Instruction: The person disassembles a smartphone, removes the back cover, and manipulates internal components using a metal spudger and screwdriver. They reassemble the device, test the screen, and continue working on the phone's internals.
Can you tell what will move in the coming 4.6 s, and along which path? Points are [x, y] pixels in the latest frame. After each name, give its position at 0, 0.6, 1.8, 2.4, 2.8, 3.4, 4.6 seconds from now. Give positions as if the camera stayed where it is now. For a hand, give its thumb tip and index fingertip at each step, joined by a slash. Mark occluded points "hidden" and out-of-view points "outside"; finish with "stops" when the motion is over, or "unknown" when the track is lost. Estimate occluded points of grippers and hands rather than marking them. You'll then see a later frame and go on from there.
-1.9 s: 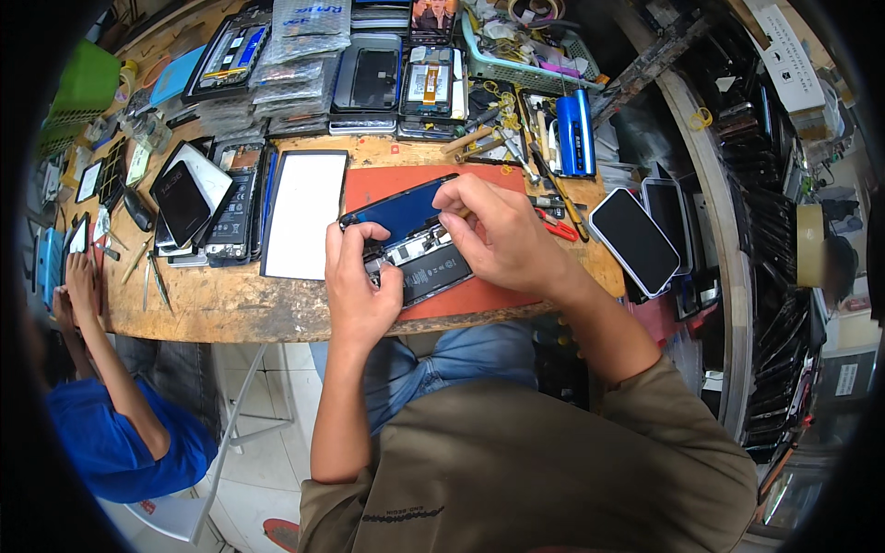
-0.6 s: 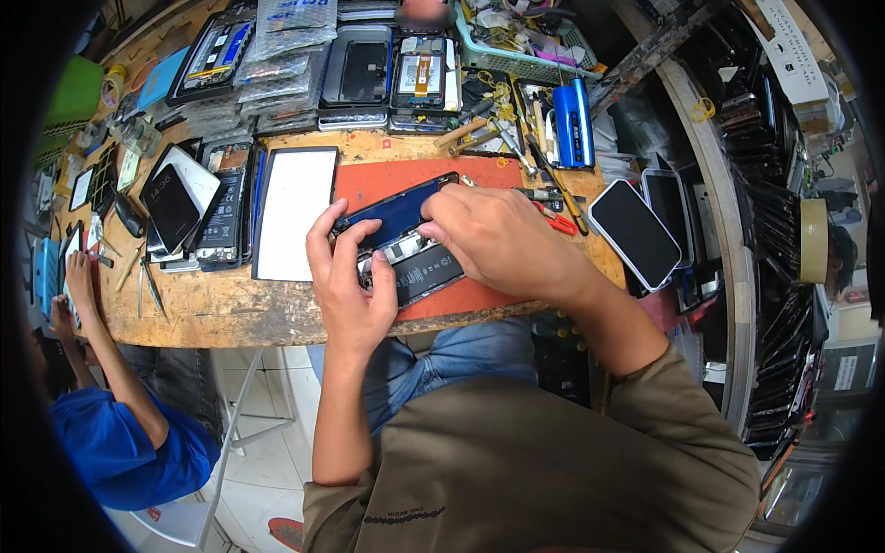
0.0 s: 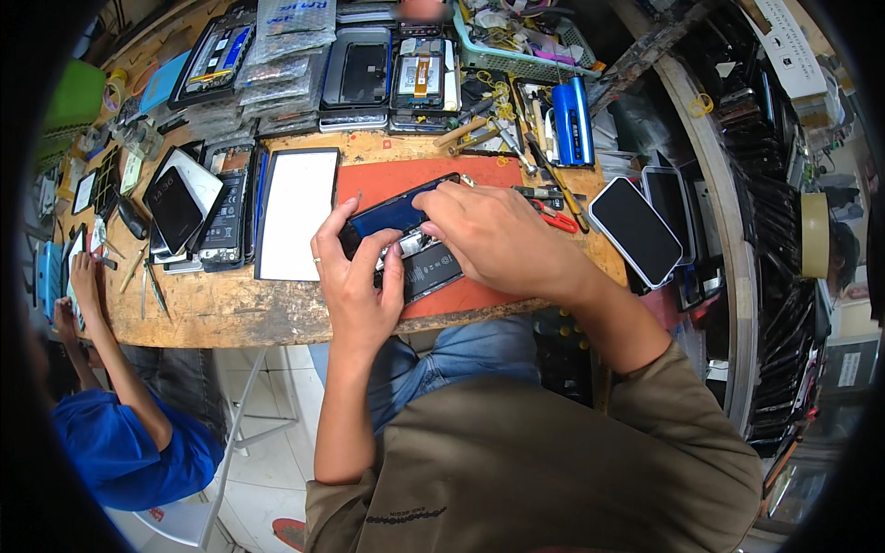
brass precision screwdriver: hidden [521, 175] [526, 170] [329, 122] [318, 132] [407, 179] [436, 207]
left hand: [391, 252]/[393, 236] [385, 250]/[387, 236] [386, 250]/[386, 238] [390, 245]/[380, 218] [398, 248]/[388, 224] [392, 240]/[384, 231] [395, 247]/[387, 240]
right hand: [452, 236]/[424, 202] [516, 166]/[515, 150] [522, 148]/[538, 139] [323, 120]/[322, 105] [314, 127]/[309, 115] [405, 170]/[402, 149] [431, 208]/[426, 186]

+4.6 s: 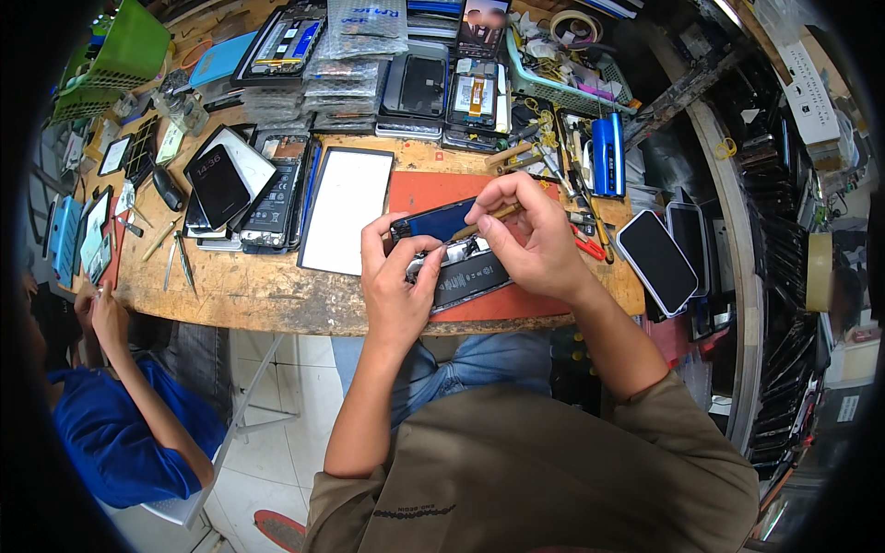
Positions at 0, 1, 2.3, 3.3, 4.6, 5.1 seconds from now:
brass precision screwdriver: [487, 220] [483, 222] [522, 228] [487, 238] hidden [469, 237]
left hand: [438, 254]/[432, 246] [437, 254]/[431, 245] [422, 246]/[421, 238] [413, 241]/[414, 253] [437, 256]/[432, 248] [435, 255]/[432, 247]
right hand: [481, 220]/[480, 199] [478, 222]/[478, 202] [519, 225]/[518, 212] [486, 242]/[480, 229] [479, 246]/[467, 227] [475, 229]/[472, 211]

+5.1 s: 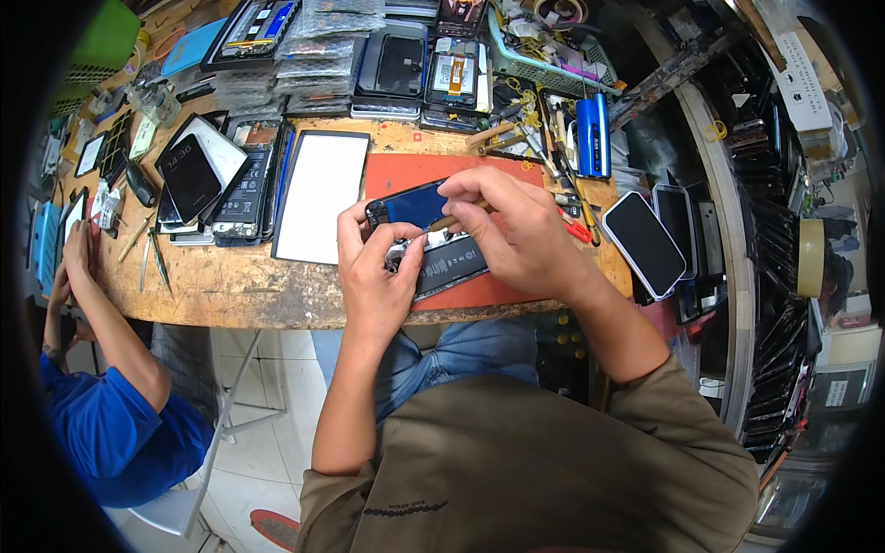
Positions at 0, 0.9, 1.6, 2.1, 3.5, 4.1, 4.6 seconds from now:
brass precision screwdriver: [451, 220] hidden [445, 221] hidden hidden [351, 133] [329, 121]
left hand: [415, 241]/[412, 231] [417, 239]/[410, 233] [420, 242]/[409, 234] [379, 228]/[379, 196] [390, 243]/[379, 202] [410, 237]/[404, 215] [416, 241]/[413, 221]

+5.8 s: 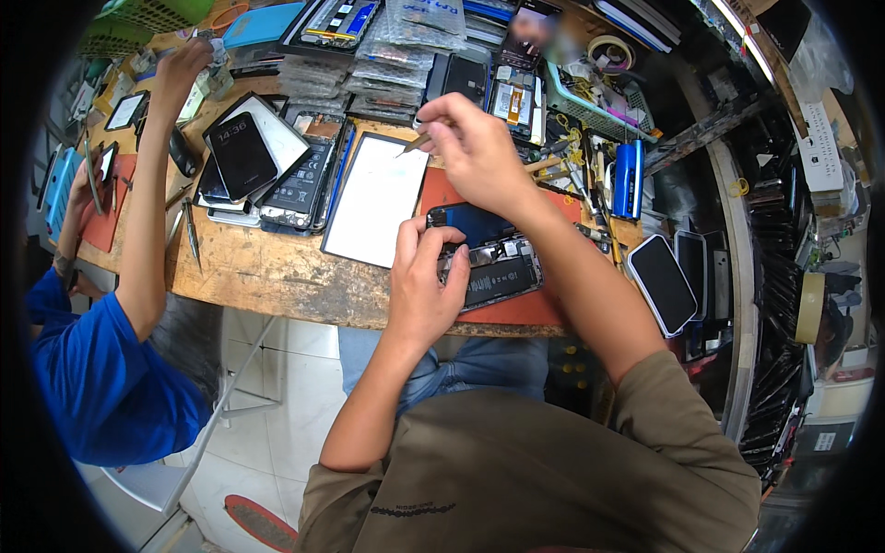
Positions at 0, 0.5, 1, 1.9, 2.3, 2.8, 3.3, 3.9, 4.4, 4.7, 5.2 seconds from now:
brass precision screwdriver: [426, 137] [503, 217] [504, 225] [506, 225] [506, 225] [507, 225] [508, 224] [507, 225] [508, 235] [506, 237] hidden
right hand: [434, 125]/[426, 116] [518, 198]/[510, 189] [518, 208]/[509, 196] [522, 208]/[512, 196] [521, 208]/[512, 197] [519, 207]/[511, 196] [521, 209]/[513, 197] [521, 209]/[513, 197] [520, 223]/[514, 211] [516, 222]/[506, 210] [511, 242]/[491, 218]

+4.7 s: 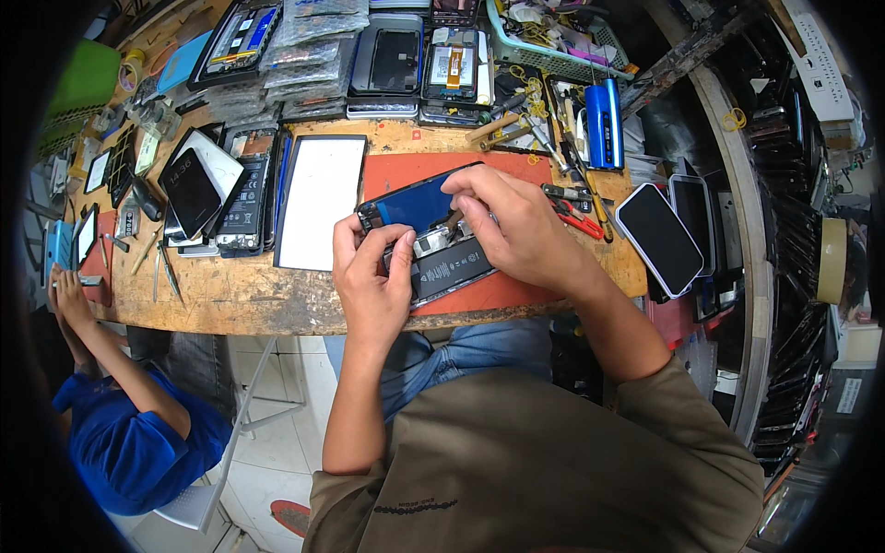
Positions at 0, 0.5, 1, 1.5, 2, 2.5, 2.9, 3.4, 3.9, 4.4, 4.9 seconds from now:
right hand: [464, 199]/[451, 187] [464, 222]/[433, 201] [454, 221]/[449, 208] [445, 209]/[429, 184] [455, 192]/[455, 164] [447, 200]/[450, 174] stops

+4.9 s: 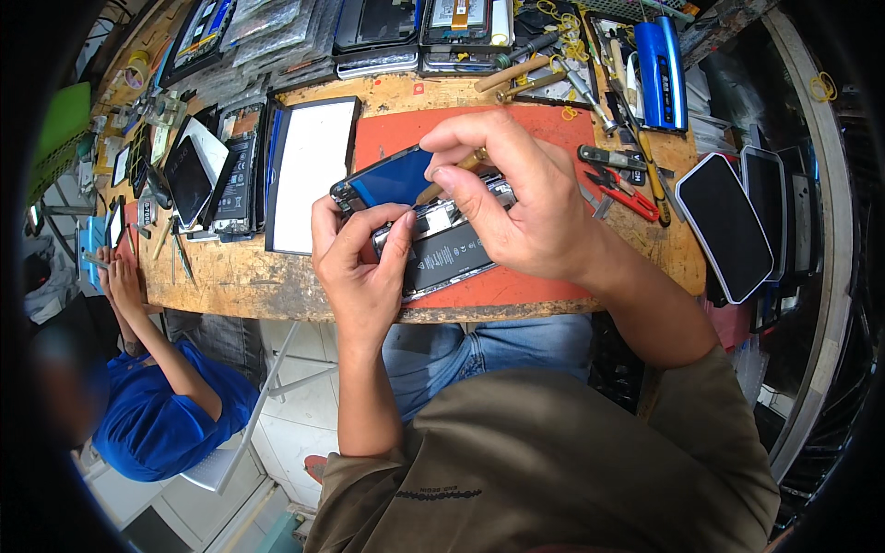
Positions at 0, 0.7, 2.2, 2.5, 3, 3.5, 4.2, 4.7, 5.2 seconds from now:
left hand: [409, 219]/[400, 209] [401, 213]/[396, 205] [410, 215]/[398, 211] [410, 216]/[397, 211] [413, 218]/[401, 212] [415, 218]/[401, 213] [360, 203]/[371, 201] [356, 207]/[376, 214] [370, 204]/[376, 201]

